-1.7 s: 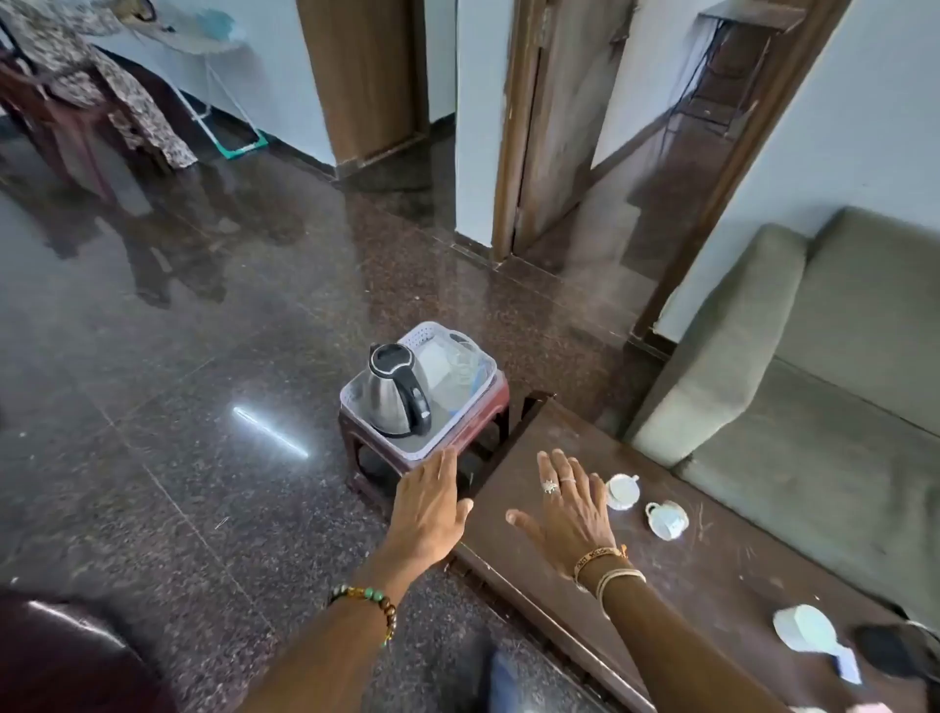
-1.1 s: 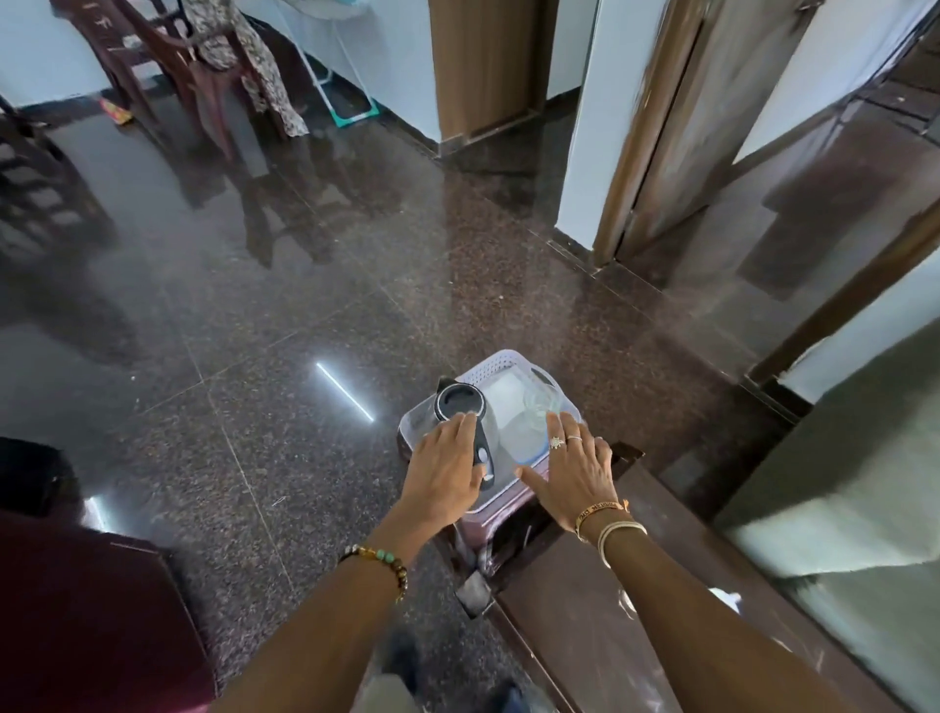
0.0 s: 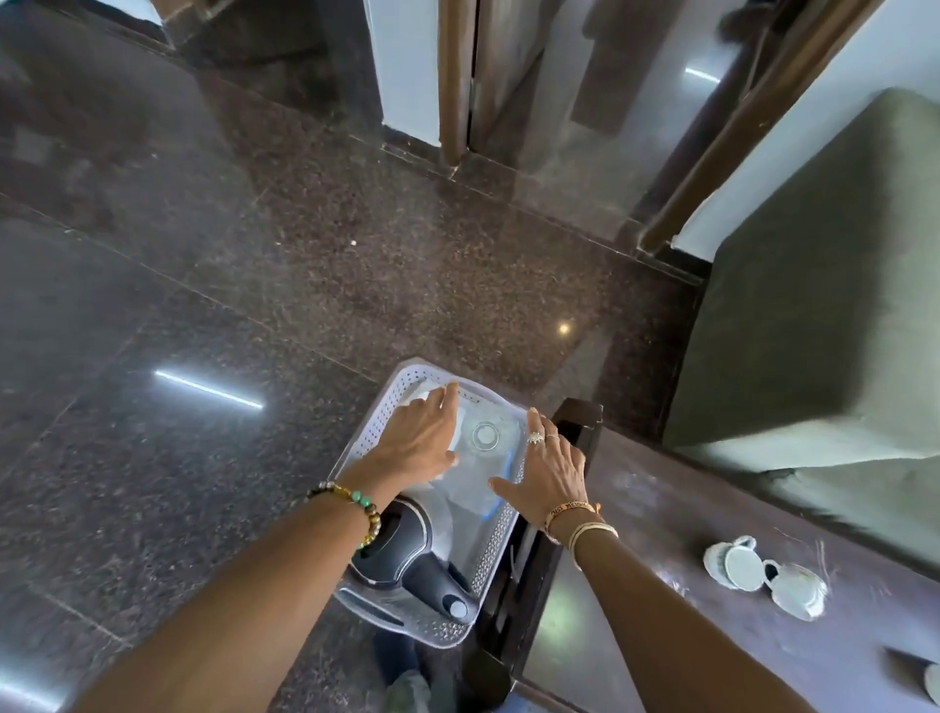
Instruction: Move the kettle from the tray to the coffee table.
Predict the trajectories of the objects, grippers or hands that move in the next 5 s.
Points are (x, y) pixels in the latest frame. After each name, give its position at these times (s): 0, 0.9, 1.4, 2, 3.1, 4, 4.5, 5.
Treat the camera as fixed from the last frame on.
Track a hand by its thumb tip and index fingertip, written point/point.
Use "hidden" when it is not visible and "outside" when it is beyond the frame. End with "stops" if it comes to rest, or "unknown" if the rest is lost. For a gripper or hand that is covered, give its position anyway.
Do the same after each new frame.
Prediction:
clear drinking glass: (488, 434) (501, 433) (627, 537) outside outside (936, 692) (897, 657) (889, 649)
left hand: (455, 454)/(451, 377) (489, 470)/(490, 414) (596, 601)/(613, 519) outside outside outside/(930, 667) (886, 674)/(886, 635) (925, 703)/(911, 645)
right hand: (489, 479)/(535, 407) (484, 464)/(519, 417) (594, 602)/(642, 502) outside outside outside/(934, 669) (898, 677)/(898, 640) outside

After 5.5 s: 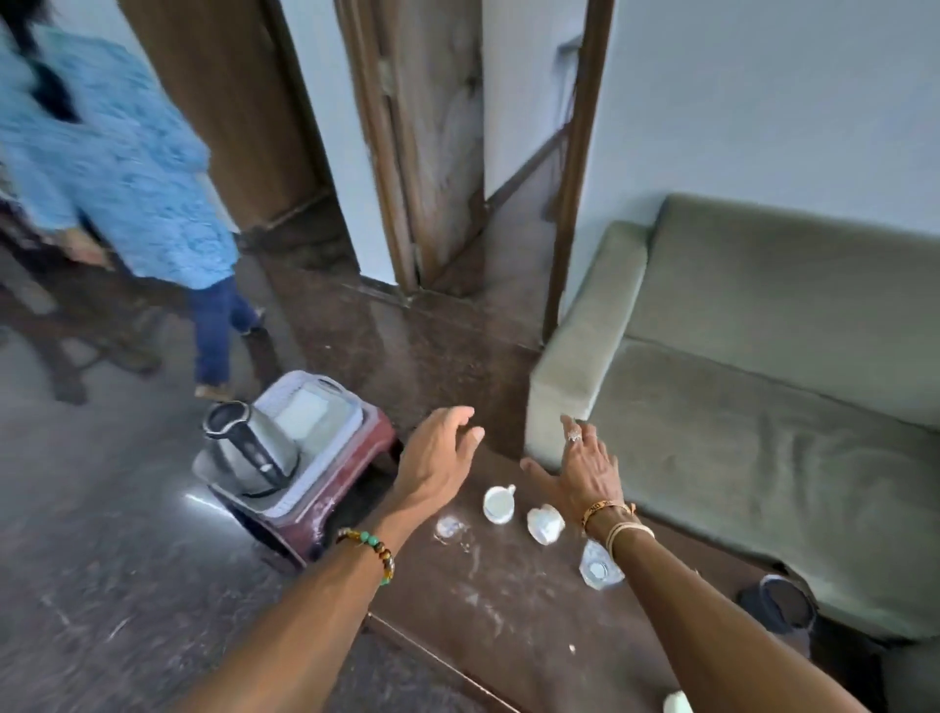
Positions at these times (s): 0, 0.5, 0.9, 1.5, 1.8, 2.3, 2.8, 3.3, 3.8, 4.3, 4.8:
steel kettle with black lid and handle: (248, 447) (248, 447) (248, 447) (248, 447) (248, 447) (248, 447) (248, 447) (259, 450) (254, 445) (229, 384) (263, 418)
left hand: (475, 428)/(469, 411) (164, 505)/(165, 489) outside (10, 464)/(10, 458) (62, 430)/(67, 426) (151, 395)/(160, 396) (195, 418)/(204, 423) (213, 419)/(233, 422) (216, 408)/(236, 415) (186, 334)/(210, 349) (240, 346)/(245, 367)
right hand: (521, 459)/(564, 414) (257, 521)/(318, 443) (46, 555)/(119, 465) (85, 458)/(141, 411) (117, 432)/(166, 400) (179, 409)/(234, 393) (216, 434)/(271, 423) (234, 450)/(251, 459) (223, 446)/(241, 456) (170, 384)/(195, 402) (158, 432)/(184, 470)

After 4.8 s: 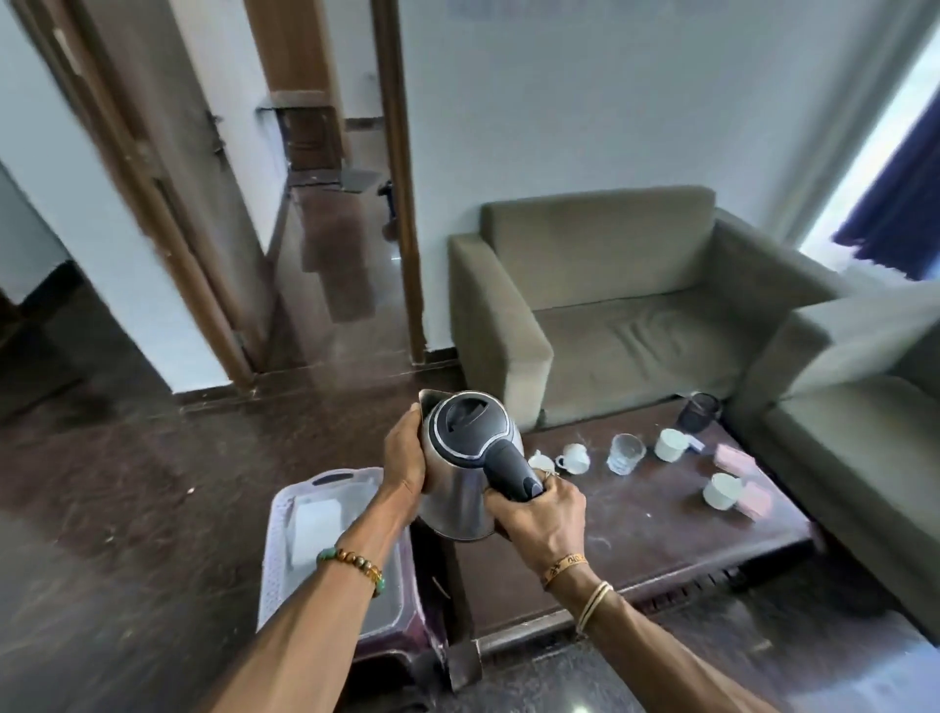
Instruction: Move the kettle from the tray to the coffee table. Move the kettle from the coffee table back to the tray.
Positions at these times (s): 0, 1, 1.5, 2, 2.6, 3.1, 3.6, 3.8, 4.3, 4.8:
steel kettle with black lid and handle: (467, 462) (787, 478) (822, 439) (785, 413) (698, 405) (663, 398) (659, 425) (668, 438) (681, 438) (680, 453)
left hand: (422, 408)/(448, 419) (749, 415)/(773, 432) (791, 384)/(810, 396) (750, 371)/(765, 379) (663, 370)/(673, 376) (628, 368)/(637, 371) (628, 400)/(639, 399) (636, 409)/(643, 411) (647, 411)/(656, 408) (644, 424)/(654, 436)
right hand: (489, 486)/(517, 505) (848, 504)/(878, 536) (865, 454)/(887, 476) (836, 421)/(848, 430) (739, 404)/(753, 414) (698, 384)/(712, 414) (680, 382)/(687, 439) (679, 396)/(695, 446) (702, 408)/(699, 447) (705, 423)/(703, 448)

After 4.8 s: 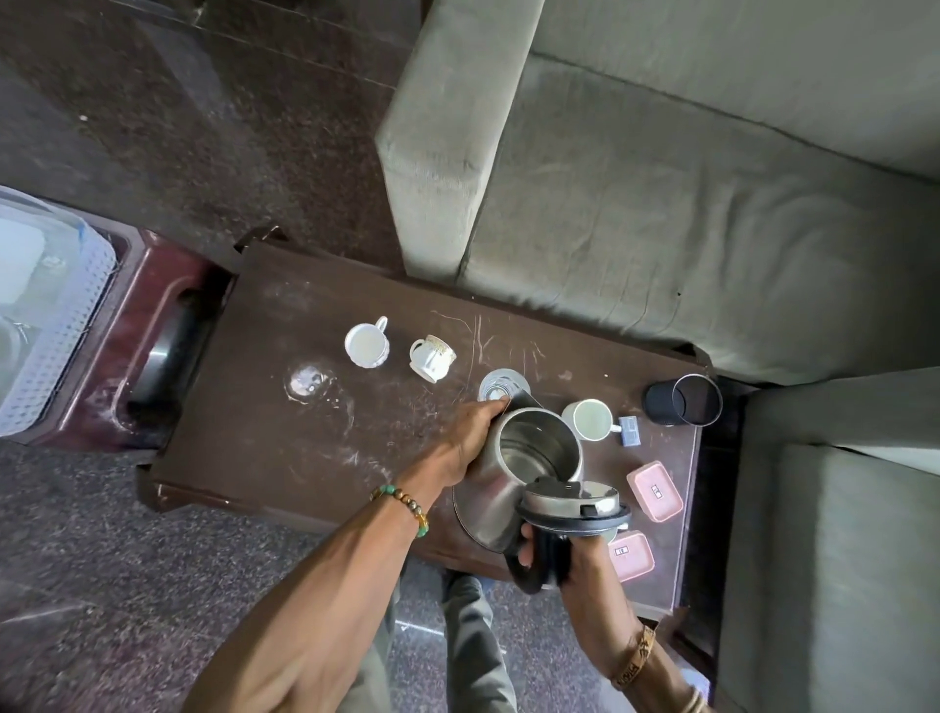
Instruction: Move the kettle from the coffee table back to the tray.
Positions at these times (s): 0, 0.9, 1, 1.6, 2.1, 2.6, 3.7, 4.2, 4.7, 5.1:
steel kettle with black lid and handle: (520, 482) (518, 474) (518, 473) (509, 480) (510, 484) (512, 494) (518, 516) (515, 518) (512, 499) (518, 493)
left hand: (511, 400)/(521, 424) (516, 415)/(529, 433) (515, 416)/(528, 432) (512, 419)/(525, 436) (515, 423)/(528, 441) (515, 424)/(527, 450) (521, 438)/(530, 466) (519, 434)/(530, 469) (519, 426)/(531, 451) (522, 418)/(530, 440)
right hand: (556, 502)/(520, 529) (553, 435)/(527, 479) (552, 430)/(528, 475) (550, 409)/(523, 468) (546, 407)/(521, 472) (548, 414)/(523, 474) (561, 428)/(532, 494) (559, 433)/(531, 496) (576, 444)/(527, 500) (580, 446)/(528, 495)

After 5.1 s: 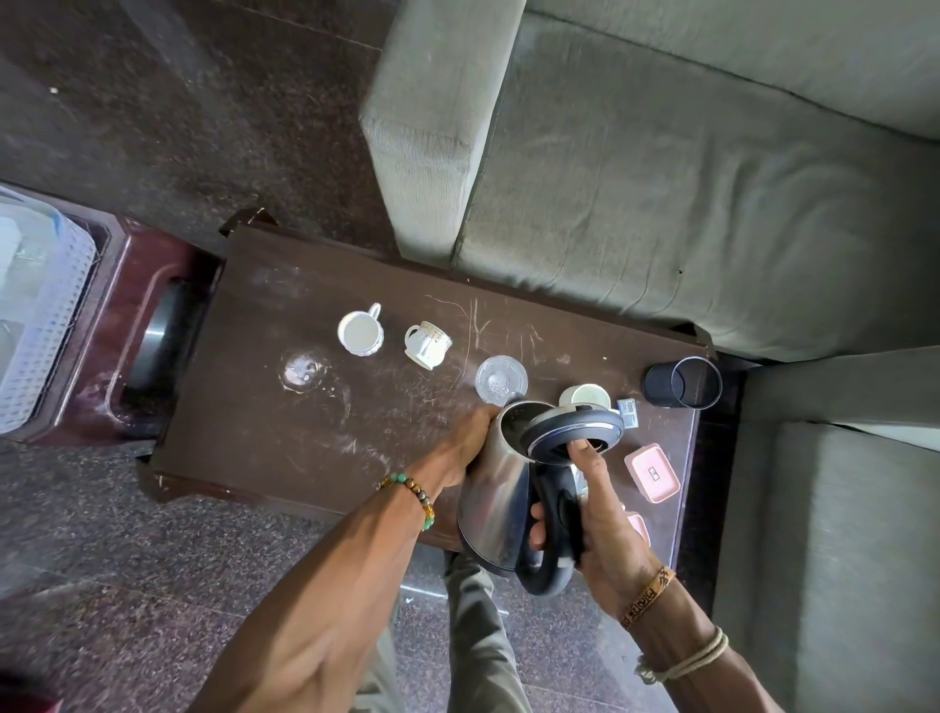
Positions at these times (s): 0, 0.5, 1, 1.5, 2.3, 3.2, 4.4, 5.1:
steel kettle with black lid and handle: (514, 487) (529, 479) (488, 500) outside outside outside outside outside
left hand: (519, 409)/(527, 430) (514, 402)/(535, 423) (426, 386)/(456, 415) outside outside outside outside outside
right hand: (576, 446)/(524, 490) (578, 470)/(536, 548) (482, 603)/(539, 620) outside outside outside outside outside

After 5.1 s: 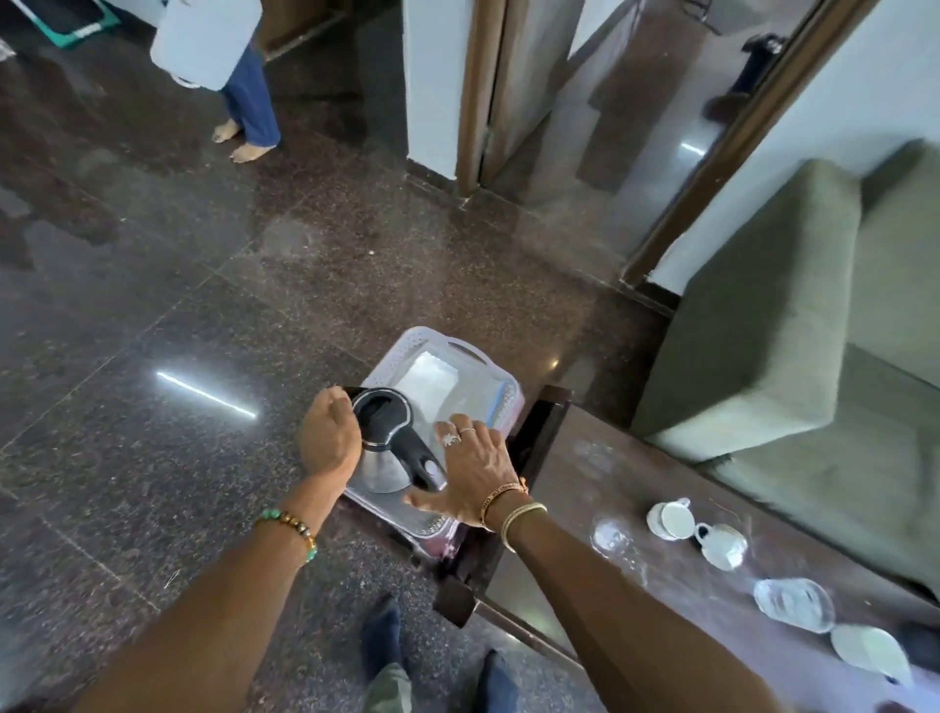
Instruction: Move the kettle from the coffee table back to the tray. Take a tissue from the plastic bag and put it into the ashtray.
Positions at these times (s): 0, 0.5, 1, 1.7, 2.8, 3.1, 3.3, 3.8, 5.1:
left hand: (337, 392)/(351, 413) (424, 426)/(415, 418) (468, 454)/(454, 441) (608, 520)/(601, 489) (859, 654)/(862, 586) (749, 583)/(742, 516) (628, 537)/(612, 474) (449, 423)/(432, 385) (447, 353)/(439, 340)
right hand: (404, 494)/(440, 428) (488, 535)/(526, 432) (546, 577)/(593, 462) (696, 640)/(798, 567) outside (839, 646)/outside (715, 591)/(783, 530) (505, 477)/(564, 417) (470, 375)/(503, 361)

